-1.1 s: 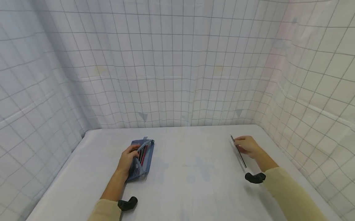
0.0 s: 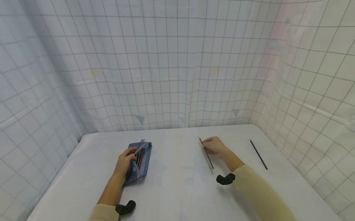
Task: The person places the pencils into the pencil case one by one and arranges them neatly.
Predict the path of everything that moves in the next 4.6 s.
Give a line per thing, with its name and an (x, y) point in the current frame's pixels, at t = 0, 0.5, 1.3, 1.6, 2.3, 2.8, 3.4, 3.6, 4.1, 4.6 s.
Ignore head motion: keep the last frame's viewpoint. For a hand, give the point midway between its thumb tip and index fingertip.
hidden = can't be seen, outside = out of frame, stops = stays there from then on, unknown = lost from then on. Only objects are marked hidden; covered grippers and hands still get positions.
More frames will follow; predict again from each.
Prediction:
black pencil: (206, 153) (187, 155) (162, 161) (156, 162) (144, 161) (140, 162) hidden hidden hidden hidden
right hand: (196, 144) (177, 146) (153, 153) (147, 153) (140, 151) (137, 151) (138, 152) (140, 152) (148, 147) (157, 146)

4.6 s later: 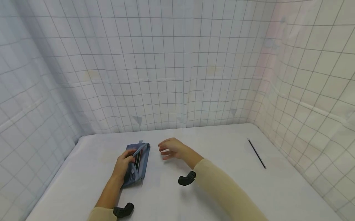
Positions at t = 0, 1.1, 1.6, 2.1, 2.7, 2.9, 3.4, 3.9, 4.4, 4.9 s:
right hand: (154, 146) (184, 145) (203, 144) (218, 143) (234, 143) (237, 144) (244, 145) (251, 149) (249, 152) (249, 149)

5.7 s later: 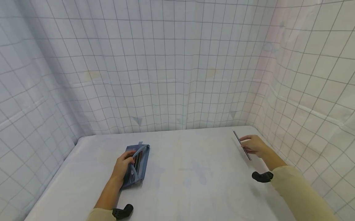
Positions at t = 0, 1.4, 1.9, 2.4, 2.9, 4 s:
black pencil: (242, 145) (203, 150) (187, 155) (172, 159) (157, 163) hidden
right hand: (235, 143) (196, 148) (179, 153) (166, 156) (150, 160) (133, 158)

